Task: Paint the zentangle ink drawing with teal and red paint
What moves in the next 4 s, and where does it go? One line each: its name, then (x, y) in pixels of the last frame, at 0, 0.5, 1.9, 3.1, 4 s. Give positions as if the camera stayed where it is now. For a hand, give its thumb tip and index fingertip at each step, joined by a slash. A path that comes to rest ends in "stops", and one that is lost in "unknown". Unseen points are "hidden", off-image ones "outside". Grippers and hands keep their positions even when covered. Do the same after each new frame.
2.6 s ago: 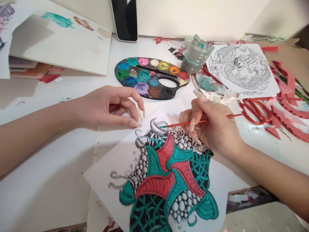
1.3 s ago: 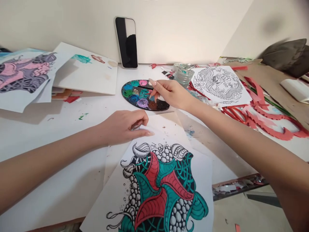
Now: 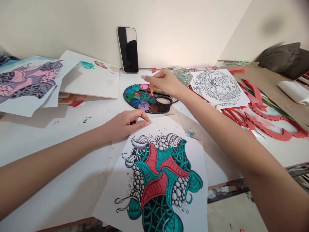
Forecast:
red paintbrush: (154, 86) (150, 84) (172, 107) (176, 143) (175, 144)
teal and red zentangle drawing: (160, 171) (159, 170) (169, 161) (170, 176) (170, 176)
right hand: (139, 75)/(152, 92) (144, 77)/(151, 85) (168, 88)/(165, 109) (153, 154)/(175, 153) (152, 153)/(173, 152)

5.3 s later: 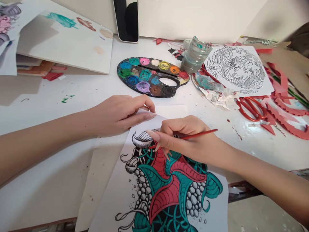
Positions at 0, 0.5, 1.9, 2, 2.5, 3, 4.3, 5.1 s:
red paintbrush: (183, 138) (184, 138) (187, 137) (189, 135) (187, 138) (187, 138) (188, 138) (191, 137)
right hand: (150, 147)/(178, 149) (151, 147)/(179, 147) (154, 139)/(180, 149) (152, 137)/(179, 147) (152, 147)/(188, 144) (154, 142)/(186, 143) (155, 142)/(188, 140) (159, 142)/(190, 142)

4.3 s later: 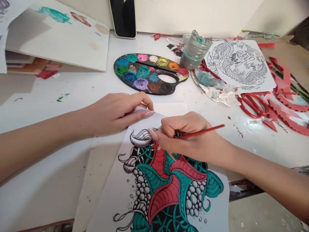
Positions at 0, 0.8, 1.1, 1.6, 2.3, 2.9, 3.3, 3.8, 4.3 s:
red paintbrush: (187, 136) (190, 135) (191, 135) (193, 132) (193, 134) (194, 134) (195, 134) (194, 130) (197, 136)
right hand: (154, 141)/(188, 139) (158, 141)/(189, 140) (157, 141)/(188, 139) (161, 137)/(191, 137) (161, 141)/(190, 139) (161, 140)/(189, 139) (162, 140)/(191, 138) (157, 138)/(191, 136) (160, 139)/(194, 137)

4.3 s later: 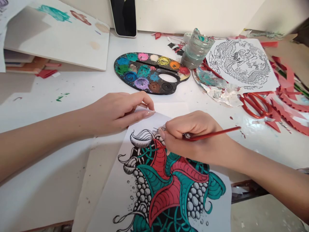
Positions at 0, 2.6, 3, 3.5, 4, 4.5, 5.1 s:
red paintbrush: (199, 137) (213, 56) (166, 45) (160, 56) (161, 55) (178, 53) (202, 149)
right hand: (161, 140)/(196, 138) (181, 19)/(185, 89) (142, 17)/(153, 59) (140, 45)/(154, 62) (142, 40)/(152, 64) (178, 1)/(185, 61) (162, 135)/(185, 152)

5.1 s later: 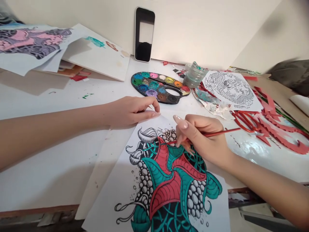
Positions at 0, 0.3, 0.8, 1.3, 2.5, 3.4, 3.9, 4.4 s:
red paintbrush: (200, 136) (197, 135) (193, 136) (193, 136) (196, 138) (198, 140) (197, 138) (196, 135)
right hand: (171, 123)/(187, 144) (166, 130)/(196, 144) (161, 136)/(192, 147) (161, 135)/(190, 147) (167, 131)/(195, 145) (168, 134)/(199, 143) (167, 135)/(197, 143) (168, 132)/(193, 145)

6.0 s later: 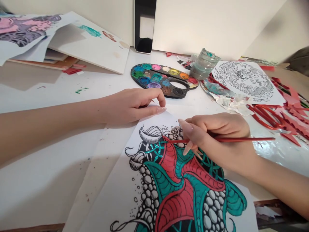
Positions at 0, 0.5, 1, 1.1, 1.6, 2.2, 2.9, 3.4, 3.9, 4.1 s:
red paintbrush: (216, 140) (218, 141) (220, 138) (222, 137) (189, 64) (169, 53) (167, 56) (171, 54) (172, 58) (173, 57)
teal and red zentangle drawing: (182, 177) (183, 178) (182, 175) (183, 176) (179, 171) stops
right hand: (175, 127)/(200, 155) (181, 128)/(207, 158) (181, 126)/(204, 156) (184, 121)/(202, 153) (174, 42)/(190, 71) (152, 54)/(176, 54) (154, 52)/(171, 53) (159, 50)/(172, 63) (159, 46)/(169, 61) (158, 40)/(171, 58)

